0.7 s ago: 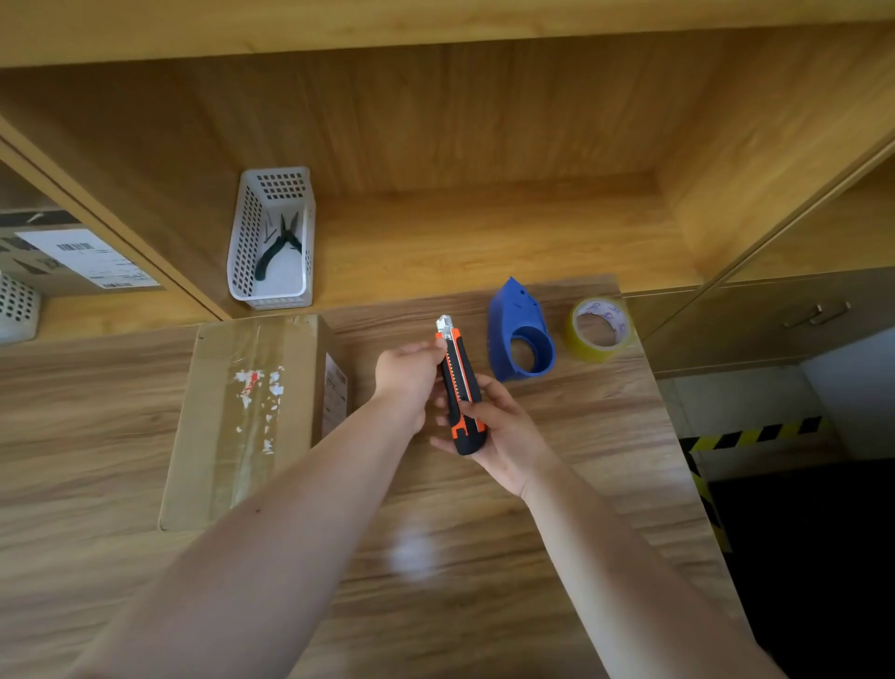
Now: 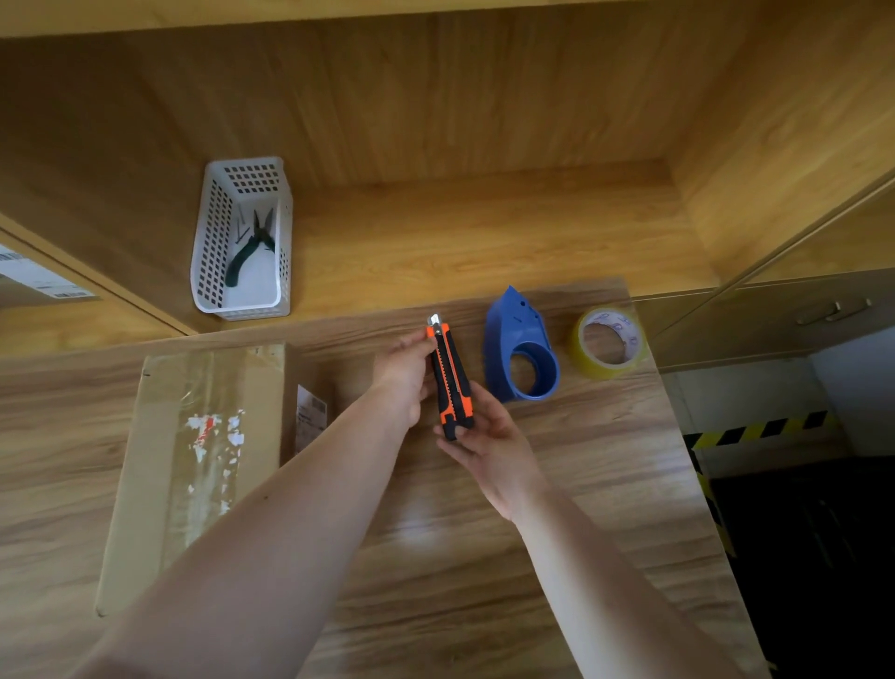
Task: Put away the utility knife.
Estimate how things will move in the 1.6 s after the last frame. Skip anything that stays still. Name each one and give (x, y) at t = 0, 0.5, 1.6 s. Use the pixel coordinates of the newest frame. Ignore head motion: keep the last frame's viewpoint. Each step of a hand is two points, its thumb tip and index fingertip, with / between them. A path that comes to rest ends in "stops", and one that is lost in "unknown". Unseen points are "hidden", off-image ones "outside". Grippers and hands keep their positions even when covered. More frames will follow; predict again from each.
left hand: (433, 340)/(440, 333) (419, 345)/(429, 349) (428, 383)/(425, 361)

